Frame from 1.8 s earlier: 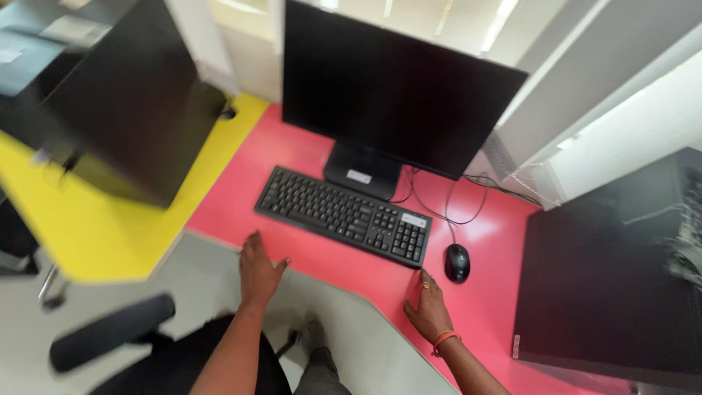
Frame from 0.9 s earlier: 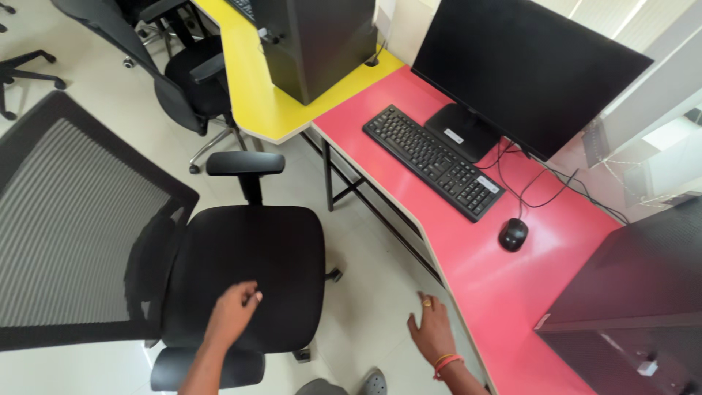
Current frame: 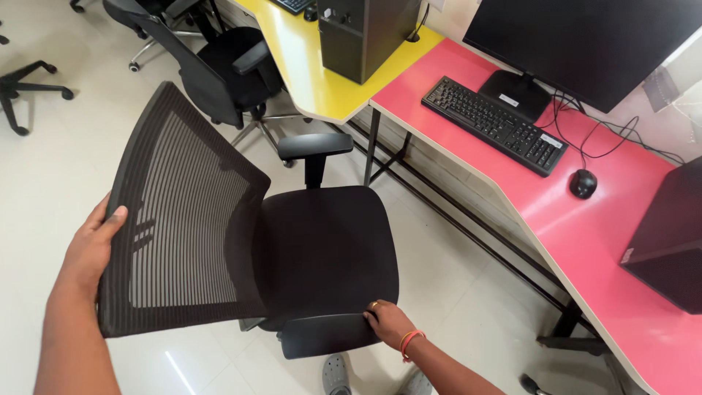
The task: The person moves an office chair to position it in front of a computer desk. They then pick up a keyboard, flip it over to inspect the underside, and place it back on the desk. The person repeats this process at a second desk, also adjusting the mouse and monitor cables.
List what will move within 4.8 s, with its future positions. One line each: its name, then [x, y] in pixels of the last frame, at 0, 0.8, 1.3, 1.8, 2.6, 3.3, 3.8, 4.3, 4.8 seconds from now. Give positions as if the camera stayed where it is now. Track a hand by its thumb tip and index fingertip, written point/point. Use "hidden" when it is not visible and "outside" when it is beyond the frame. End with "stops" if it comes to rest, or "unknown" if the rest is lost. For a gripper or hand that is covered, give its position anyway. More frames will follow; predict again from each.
black mesh-back office chair: [269, 252] [291, 244] [312, 226] [320, 219] [407, 257] [417, 267] [420, 260] [419, 259] [420, 269]
left hand: [126, 210]/[118, 192] [184, 208]/[174, 181] [237, 179]/[217, 149] [286, 180]/[269, 151] [381, 168]/[376, 156] [395, 177]/[391, 182] [395, 162]/[393, 165] [387, 165]/[382, 172] [392, 194]/[386, 202]
right hand: [366, 312]/[367, 314] [387, 311]/[396, 299] [416, 271]/[428, 253] [392, 252]/[401, 241] [452, 273]/[462, 269] [516, 290]/[520, 282] [505, 279]/[509, 276] [494, 279]/[497, 279] [519, 307]/[519, 298]

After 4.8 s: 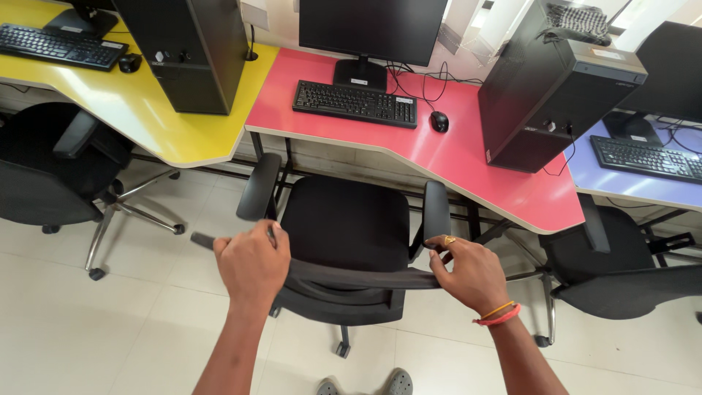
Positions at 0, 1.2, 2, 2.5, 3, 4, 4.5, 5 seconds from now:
black mesh-back office chair: [340, 250] [342, 238] [336, 241] [334, 239] [327, 242] [310, 248] [257, 252] [247, 237]
left hand: [277, 225]/[275, 234] [287, 217]/[263, 204] [283, 207]/[260, 198] [276, 204]/[254, 195] [267, 202]/[245, 193] [216, 196]/[208, 194] [215, 222]/[209, 217] [286, 220]/[279, 214]
right hand: [433, 254]/[429, 245] [407, 241]/[408, 241] [410, 230]/[411, 230] [404, 230]/[404, 230] [393, 231]/[397, 238] [395, 238]/[377, 234] [330, 260]/[338, 242] [438, 336]/[440, 318]

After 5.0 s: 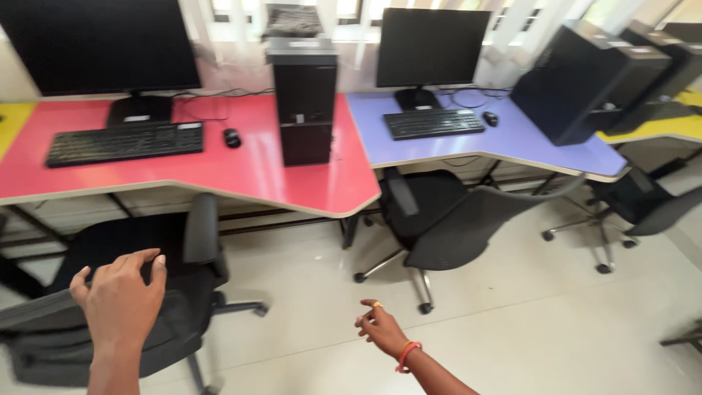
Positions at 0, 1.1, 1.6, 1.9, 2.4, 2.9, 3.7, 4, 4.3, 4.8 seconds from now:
black keyboard with white sticker: [433, 123] [433, 123] [433, 123] [433, 123] [433, 123] [89, 204] [49, 191] [44, 189] [37, 187] [39, 176]
left hand: [161, 260]/[155, 257] [315, 249]/[312, 245] [174, 275]/[173, 268] [106, 275]/[109, 268] [9, 282]/[17, 276] outside outside outside outside outside
right hand: [361, 318]/[362, 302] [404, 251]/[406, 243] [245, 286]/[247, 280] [176, 293]/[181, 287] [157, 254]/[169, 245] [142, 198]/[164, 183] [120, 186]/[134, 168] [118, 185]/[131, 168] [112, 179]/[125, 164] [116, 173]/[128, 157]

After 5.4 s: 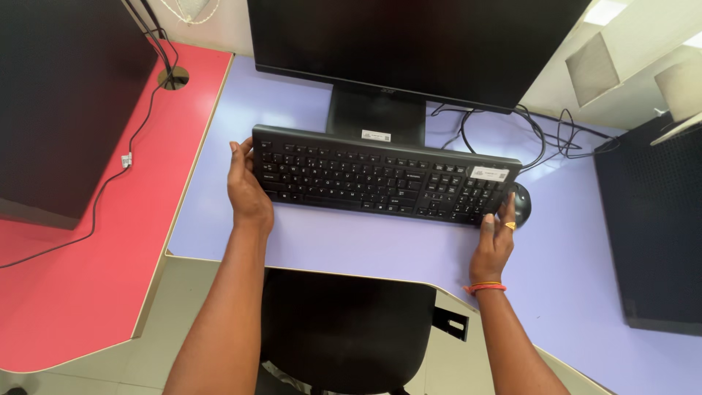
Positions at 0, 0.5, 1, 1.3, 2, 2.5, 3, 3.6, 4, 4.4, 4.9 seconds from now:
black keyboard with white sticker: [382, 178] [385, 184] [385, 200] [388, 214] [383, 237] [381, 250] [376, 250] [375, 250] [376, 250] [365, 246] [364, 245]
left hand: [232, 142]/[259, 135] [224, 129]/[259, 138] [245, 164]/[264, 159] [250, 186]/[261, 177] [267, 241]/[271, 217] [278, 266]/[279, 240] [284, 299]/[278, 266] [285, 295]/[278, 265] [286, 290]/[274, 272] [275, 286]/[267, 256] [274, 287]/[268, 252]
right hand: [490, 215]/[512, 193] [513, 219]/[497, 207] [524, 229]/[484, 211] [524, 250]/[492, 237] [500, 290]/[498, 275] [465, 318]/[482, 286] [457, 314]/[472, 289] [457, 313]/[471, 294] [457, 313]/[473, 293] [447, 307]/[461, 288] [446, 308]/[461, 290]

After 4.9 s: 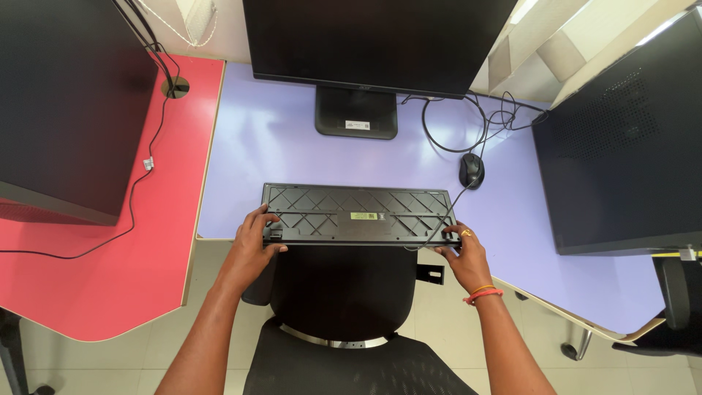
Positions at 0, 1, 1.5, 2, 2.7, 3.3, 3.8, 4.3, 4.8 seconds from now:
black keyboard with white sticker: [359, 215] [369, 215] [373, 215] [369, 216] [365, 214] [363, 216] [355, 206] [363, 201] [362, 196]
left hand: [285, 249]/[275, 219] [295, 243]/[283, 216] [289, 228]/[283, 226] [280, 221]/[276, 221] [280, 241]/[276, 214] [278, 229]/[268, 206] [278, 204]/[248, 189] [276, 196]/[248, 182] [283, 203]/[253, 172]
right hand: [437, 249]/[447, 232] [449, 248]/[461, 223] [453, 248]/[465, 224] [448, 247]/[459, 224] [450, 243]/[461, 221] [455, 236]/[458, 211] [457, 213]/[465, 181] [463, 205]/[479, 191] [458, 209]/[474, 184]

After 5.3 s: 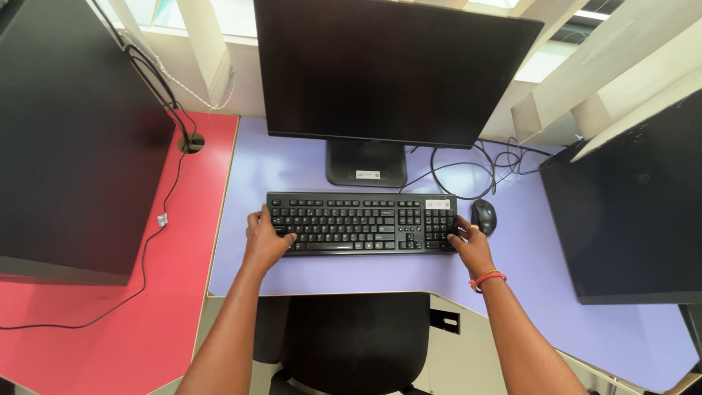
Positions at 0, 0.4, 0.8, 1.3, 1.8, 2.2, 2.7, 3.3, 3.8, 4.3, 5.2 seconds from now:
black keyboard with white sticker: [362, 223] [360, 223] [365, 220] [367, 216] [366, 215] [364, 213] [363, 207] stops
left hand: [293, 237]/[261, 205] [295, 237]/[264, 205] [310, 257]/[265, 211] [313, 250]/[262, 217] [307, 246]/[262, 217] [303, 243]/[260, 217] [298, 235]/[258, 213] [293, 234]/[258, 217] [282, 234]/[261, 225] stops
right hand: [450, 237]/[458, 216] [446, 239]/[458, 217] [434, 252]/[463, 219] [438, 250]/[467, 218] [441, 250]/[466, 223] [445, 245]/[464, 223] [450, 241]/[463, 223] [451, 237]/[462, 225] [455, 236]/[464, 227] stops

